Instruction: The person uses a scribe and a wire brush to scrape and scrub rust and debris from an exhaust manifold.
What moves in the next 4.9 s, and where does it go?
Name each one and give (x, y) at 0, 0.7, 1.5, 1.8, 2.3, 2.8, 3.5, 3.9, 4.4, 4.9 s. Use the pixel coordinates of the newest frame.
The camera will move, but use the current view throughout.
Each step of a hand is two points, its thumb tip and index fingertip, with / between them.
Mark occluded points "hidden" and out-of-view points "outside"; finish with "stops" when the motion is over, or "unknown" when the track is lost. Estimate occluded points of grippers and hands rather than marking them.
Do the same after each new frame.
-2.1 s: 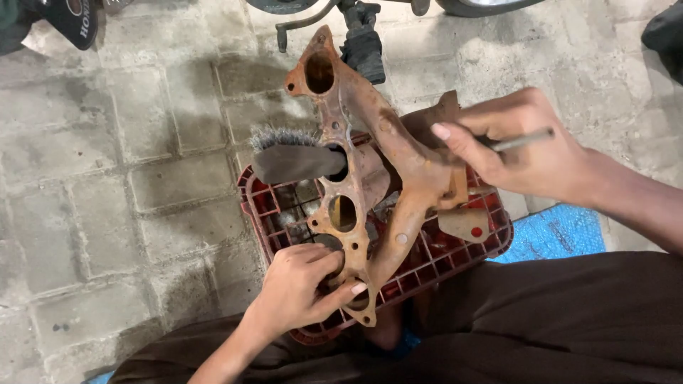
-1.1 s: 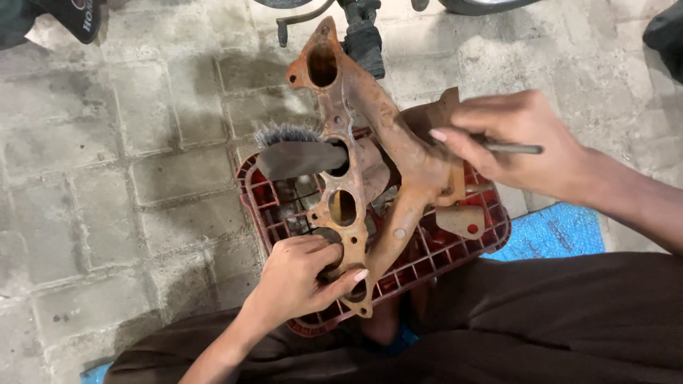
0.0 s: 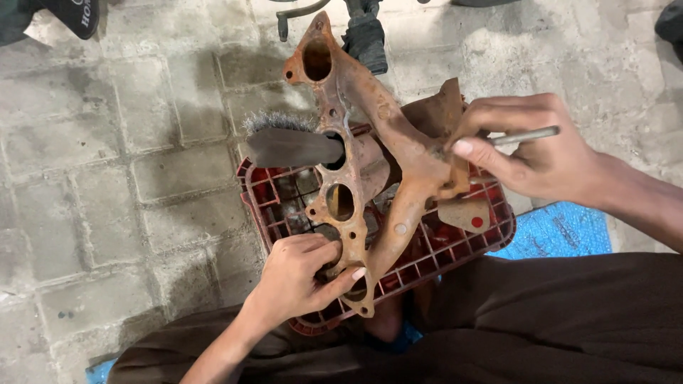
thin metal-handled wire brush: (499, 140) (502, 159) (503, 154) (488, 139) (480, 148) (475, 179) (450, 229) (467, 204) (466, 223) (486, 210)
left hand: (362, 270)/(322, 273) (362, 269)/(326, 274) (362, 270)/(325, 274) (361, 269)/(325, 274) (361, 270)/(325, 273) (364, 270)/(325, 274) (369, 276)/(324, 277) (371, 287)/(327, 278) (371, 283)/(322, 276) (373, 281)/(325, 282)
right hand: (455, 147)/(456, 156) (446, 156)/(468, 171) (445, 157)/(473, 165) (445, 145)/(452, 138) (447, 140)/(461, 160) (436, 193)/(451, 201) (449, 240)/(435, 235) (456, 213)/(463, 220) (460, 239)/(472, 243) (481, 230)/(478, 224)

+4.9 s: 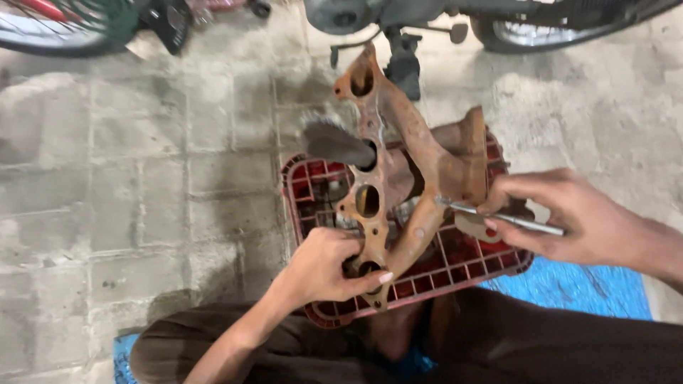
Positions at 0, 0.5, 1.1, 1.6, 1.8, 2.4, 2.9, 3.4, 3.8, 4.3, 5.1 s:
thin metal-handled wire brush: (499, 217) (489, 222) (484, 224) (478, 225) (498, 231) (506, 228) (496, 214) (497, 224) (492, 209) (479, 203) (479, 209)
left hand: (390, 273)/(345, 271) (383, 276)/(337, 272) (378, 285)/(327, 280) (376, 289)/(326, 284) (380, 289)/(330, 281) (382, 283)/(340, 281) (382, 288)/(335, 279) stops
right hand: (493, 235)/(491, 229) (474, 231)/(464, 232) (468, 237)/(442, 192) (459, 240)/(438, 204) (472, 237)/(455, 242) (493, 247)/(495, 243) (485, 236)/(487, 234) (475, 242)/(461, 238) (456, 229)/(454, 219) (457, 232)/(446, 231) (453, 234)/(442, 223)

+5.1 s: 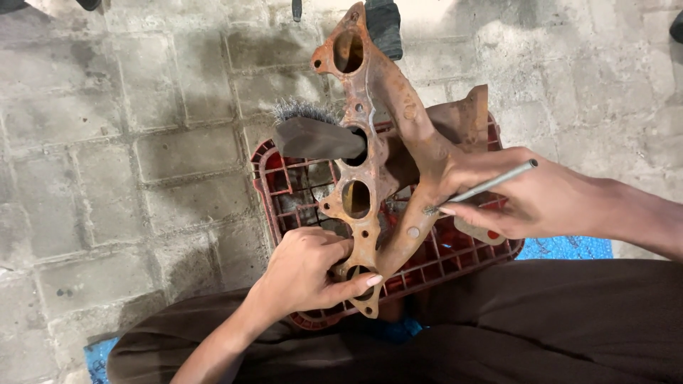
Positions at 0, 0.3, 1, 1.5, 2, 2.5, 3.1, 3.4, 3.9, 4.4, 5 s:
thin metal-handled wire brush: (481, 188) (483, 184) (485, 185) (483, 187) (483, 191) (485, 191) (483, 185) (545, 147) (543, 159) (556, 140) (548, 154)
right hand: (453, 217)/(439, 205) (447, 214)/(448, 201) (445, 211)/(446, 203) (443, 208)/(443, 203) (448, 215)/(440, 210) (450, 216)/(440, 214) (450, 215)/(442, 208) (486, 178)/(478, 169) (496, 191)/(489, 181) (507, 169)/(512, 168) (513, 172)/(545, 176)

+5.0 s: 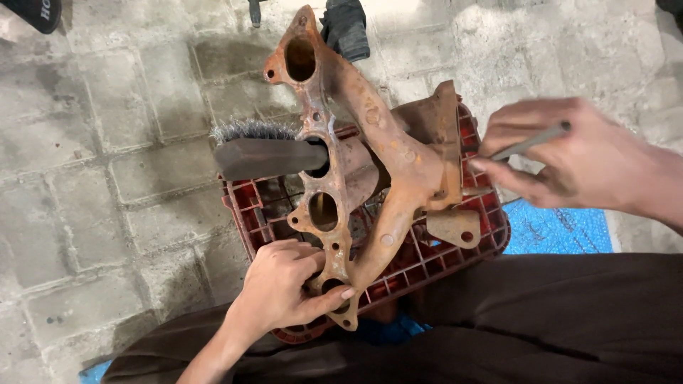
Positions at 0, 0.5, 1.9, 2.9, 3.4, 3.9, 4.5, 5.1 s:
thin metal-handled wire brush: (516, 148) (496, 183) (559, 129) (517, 166) (519, 174) (510, 187) (499, 145) (510, 107)
right hand: (481, 170)/(516, 171) (485, 206)/(511, 198) (480, 156)/(506, 157) (469, 182)/(490, 191) (474, 190)/(494, 197) (469, 192)/(486, 199) (469, 181)/(480, 181) (478, 135)/(483, 143)

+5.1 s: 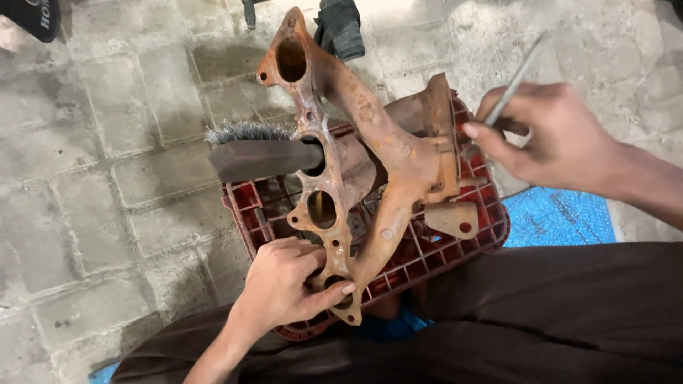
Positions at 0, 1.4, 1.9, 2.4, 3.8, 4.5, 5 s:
thin metal-handled wire brush: (503, 100) (501, 120) (498, 122) (492, 127) (501, 115) (488, 117) (486, 118)
right hand: (471, 129)/(477, 137) (471, 143)/(476, 137) (467, 149)/(474, 145) (466, 172)/(475, 159) (468, 154)/(480, 151) (463, 168)/(464, 159) (463, 166)/(464, 162)

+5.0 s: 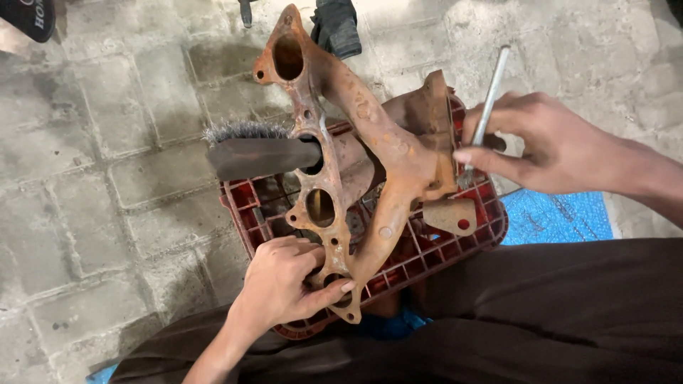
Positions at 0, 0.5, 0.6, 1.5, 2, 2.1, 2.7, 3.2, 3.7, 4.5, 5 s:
thin metal-handled wire brush: (486, 115) (490, 112) (509, 93) (499, 104) (497, 101) (520, 87) (571, 157) (554, 147) (548, 148) (561, 146) (532, 146)
right hand: (462, 163)/(463, 160) (466, 161)/(470, 159) (469, 146)/(479, 148) (470, 131)/(479, 135) (471, 141)/(477, 143) (478, 133)/(483, 141) (542, 160)/(527, 159) (524, 148)/(514, 159) (516, 146)/(505, 155) (527, 144)/(517, 157) (503, 144)/(494, 152)

